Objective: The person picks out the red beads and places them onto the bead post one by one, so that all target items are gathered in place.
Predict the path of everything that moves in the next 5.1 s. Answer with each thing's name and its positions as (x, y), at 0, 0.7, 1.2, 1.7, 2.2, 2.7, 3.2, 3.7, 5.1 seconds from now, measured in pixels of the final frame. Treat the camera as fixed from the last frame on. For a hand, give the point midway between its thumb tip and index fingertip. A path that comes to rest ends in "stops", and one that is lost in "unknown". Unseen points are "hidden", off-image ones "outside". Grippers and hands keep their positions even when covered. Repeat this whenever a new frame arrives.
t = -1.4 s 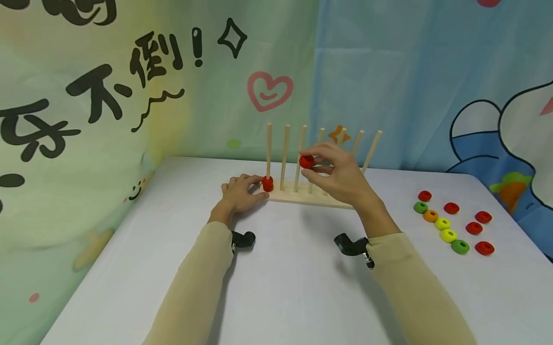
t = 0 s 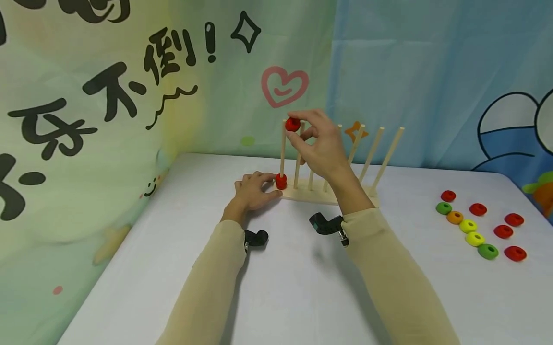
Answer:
red bead: (293, 125) (286, 118) (281, 173) stops
right hand: (294, 127) (286, 118) (288, 124) (296, 133) (318, 146) (348, 161) (372, 171) (396, 179) (463, 200)

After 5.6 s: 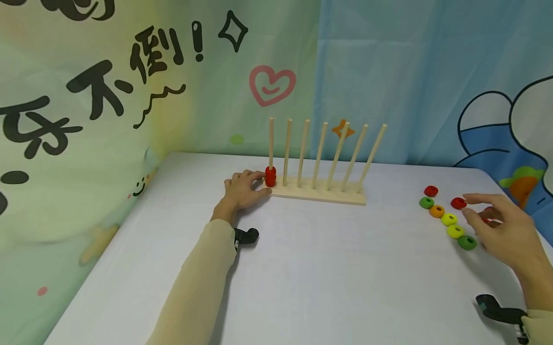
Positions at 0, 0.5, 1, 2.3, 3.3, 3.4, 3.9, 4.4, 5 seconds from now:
red bead: (491, 243) (491, 243) (491, 243) (490, 247) (477, 226) (473, 222) (448, 208) (429, 194) (399, 181)
right hand: (466, 204) (474, 211) (483, 222) (489, 243) (464, 224) (463, 222) (444, 209) (423, 195) (395, 183)

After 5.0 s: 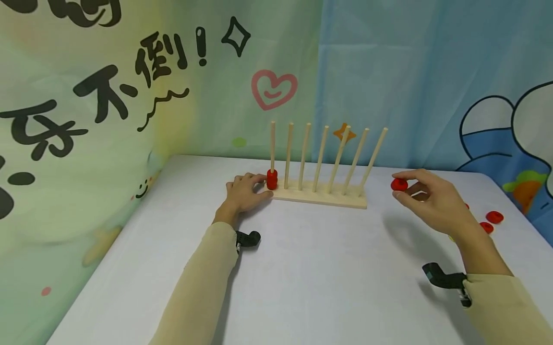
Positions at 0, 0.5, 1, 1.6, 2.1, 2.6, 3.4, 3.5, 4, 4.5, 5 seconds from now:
red bead: (399, 185) (384, 182) (364, 176) (343, 169) (325, 165) (308, 157) (283, 146) (282, 143) (278, 127) (275, 120) (272, 167)
right hand: (397, 186) (382, 183) (364, 178) (343, 172) (325, 168) (308, 160) (284, 149) (283, 147) (277, 129) (273, 120) (282, 122)

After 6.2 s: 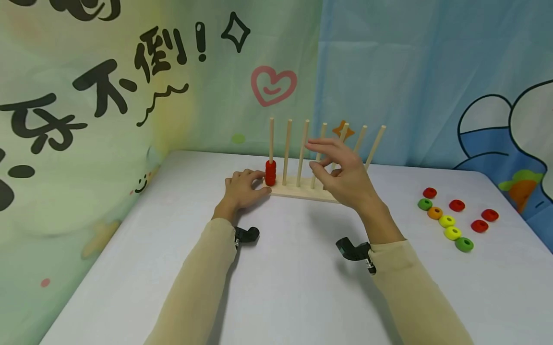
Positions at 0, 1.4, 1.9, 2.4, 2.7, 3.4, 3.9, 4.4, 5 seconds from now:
right hand: (315, 158) (382, 183) (396, 190) (418, 197) (434, 198) (468, 205) (470, 212) (471, 221) (479, 233)

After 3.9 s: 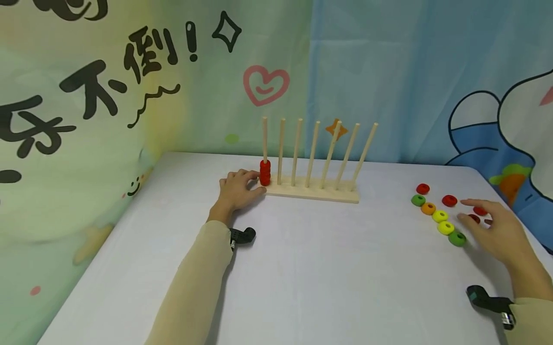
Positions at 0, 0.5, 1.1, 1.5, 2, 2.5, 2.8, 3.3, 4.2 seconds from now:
red bead: (473, 219) (473, 219) (473, 226) (475, 220) (461, 207) (440, 197) (425, 192) (404, 187) (377, 178)
right hand: (462, 206) (464, 216) (472, 227) (473, 217) (455, 203) (437, 196) (423, 190) (401, 184) (376, 176)

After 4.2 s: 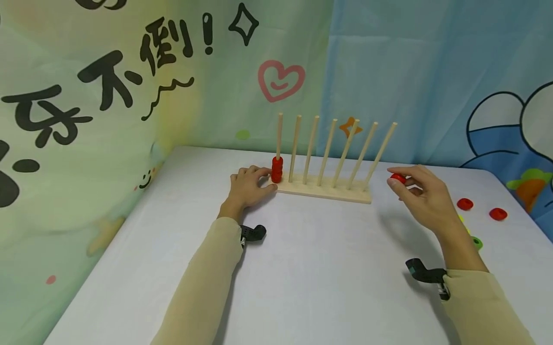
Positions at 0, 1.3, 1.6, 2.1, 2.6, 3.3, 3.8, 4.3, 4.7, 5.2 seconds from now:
red bead: (398, 179) (355, 167) (343, 166) (332, 158) (317, 149) (296, 135) (288, 117) (283, 112) (277, 155) (277, 155)
right hand: (392, 176) (349, 167) (338, 165) (328, 160) (315, 151) (296, 137) (287, 118) (281, 114) (282, 118) (296, 121)

